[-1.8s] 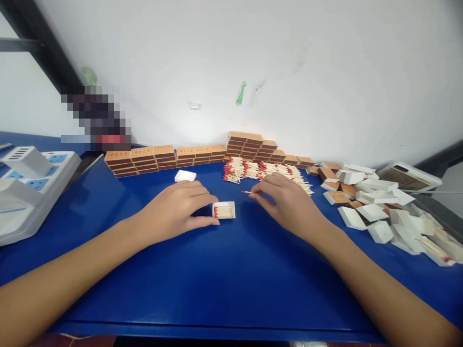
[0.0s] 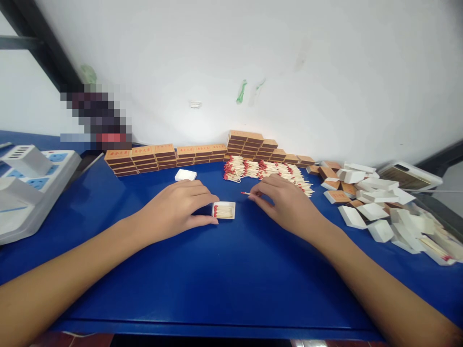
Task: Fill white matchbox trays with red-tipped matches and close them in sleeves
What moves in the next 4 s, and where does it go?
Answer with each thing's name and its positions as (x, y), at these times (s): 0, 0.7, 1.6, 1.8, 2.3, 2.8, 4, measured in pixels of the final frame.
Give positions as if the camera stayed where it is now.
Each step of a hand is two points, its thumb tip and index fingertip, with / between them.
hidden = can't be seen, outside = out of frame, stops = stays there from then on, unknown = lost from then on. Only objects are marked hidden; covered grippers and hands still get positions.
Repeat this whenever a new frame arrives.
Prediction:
right hand: (253, 195)/(253, 198) (253, 195)/(252, 198) (260, 188)/(259, 189) (265, 183)/(264, 182) (269, 178)/(269, 183) (270, 180)/(270, 183) (265, 184)/(267, 189)

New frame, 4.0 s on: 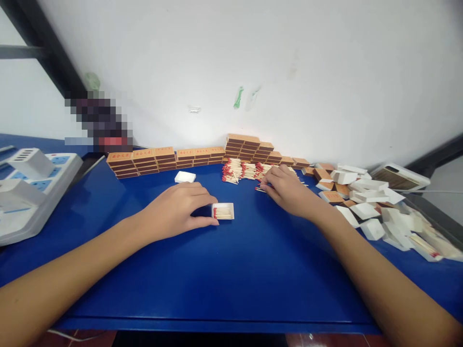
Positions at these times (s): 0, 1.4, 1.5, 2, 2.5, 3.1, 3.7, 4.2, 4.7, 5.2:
red-tipped match: hidden (263, 184) (264, 185) (260, 185) (259, 188) (253, 189) (228, 214) (226, 214) hidden hidden
right hand: (262, 185)/(263, 191) (266, 182)/(266, 184) (267, 182)/(269, 186) (261, 183)/(262, 187) (261, 185)/(262, 189) (255, 187)/(256, 191) (236, 210)/(237, 212) (233, 213)/(235, 218) (264, 185)/(265, 185) (264, 181)/(268, 187)

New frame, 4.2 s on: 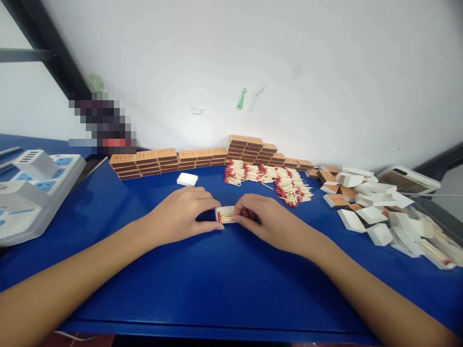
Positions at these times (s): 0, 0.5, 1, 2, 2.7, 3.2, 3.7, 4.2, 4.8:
red-tipped match: hidden (267, 185) (265, 184) (226, 214) hidden hidden hidden hidden hidden
right hand: (236, 216)/(239, 220) (268, 186)/(268, 187) (268, 183)/(272, 189) (228, 216)/(226, 216) (271, 181)/(270, 185) (267, 181)/(263, 182) (268, 181)/(270, 185) (269, 183)/(271, 188) (253, 187)/(256, 191)

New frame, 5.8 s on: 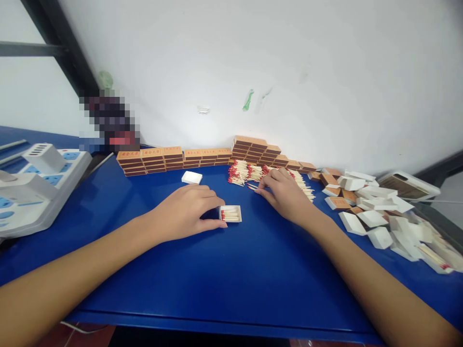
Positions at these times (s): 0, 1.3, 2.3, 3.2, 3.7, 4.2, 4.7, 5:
red-tipped match: hidden hidden hidden (269, 188) (269, 188) (233, 209) hidden hidden
right hand: (257, 189)/(260, 191) (259, 191)/(262, 197) (262, 186)/(262, 190) (273, 185)/(274, 190) (272, 185)/(274, 191) (239, 205)/(239, 209) (244, 199)/(240, 205) (276, 183)/(274, 186)

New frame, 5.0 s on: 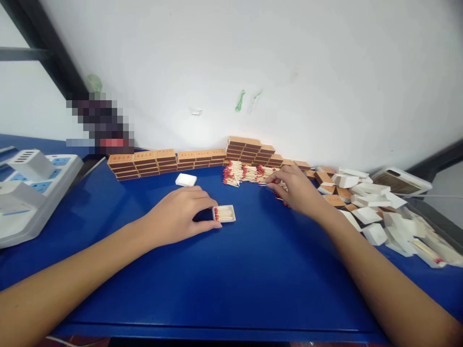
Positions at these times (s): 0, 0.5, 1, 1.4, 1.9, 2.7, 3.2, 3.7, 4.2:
red-tipped match: hidden (260, 186) (259, 188) (258, 188) (224, 213) hidden hidden hidden hidden
right hand: (270, 183)/(269, 186) (264, 184)/(266, 190) (262, 187)/(267, 192) (263, 186)/(264, 190) (227, 209)/(227, 215) (270, 182)/(270, 185) (266, 181)/(267, 186) stops

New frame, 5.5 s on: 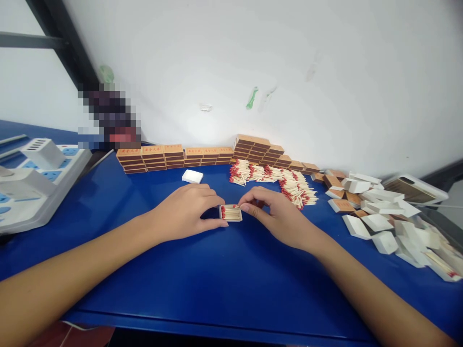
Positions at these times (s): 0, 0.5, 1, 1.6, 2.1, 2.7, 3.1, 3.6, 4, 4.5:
red-tipped match: hidden hidden hidden (266, 185) (266, 184) (263, 185) (258, 189) (231, 210) hidden hidden
right hand: (241, 204)/(239, 211) (231, 212)/(231, 217) (268, 183)/(266, 182) (271, 184)/(273, 188) (273, 182)/(274, 187) (266, 184)/(268, 189) (263, 187)/(264, 192) (237, 208)/(236, 214) (254, 194)/(253, 199) (271, 182)/(273, 187)

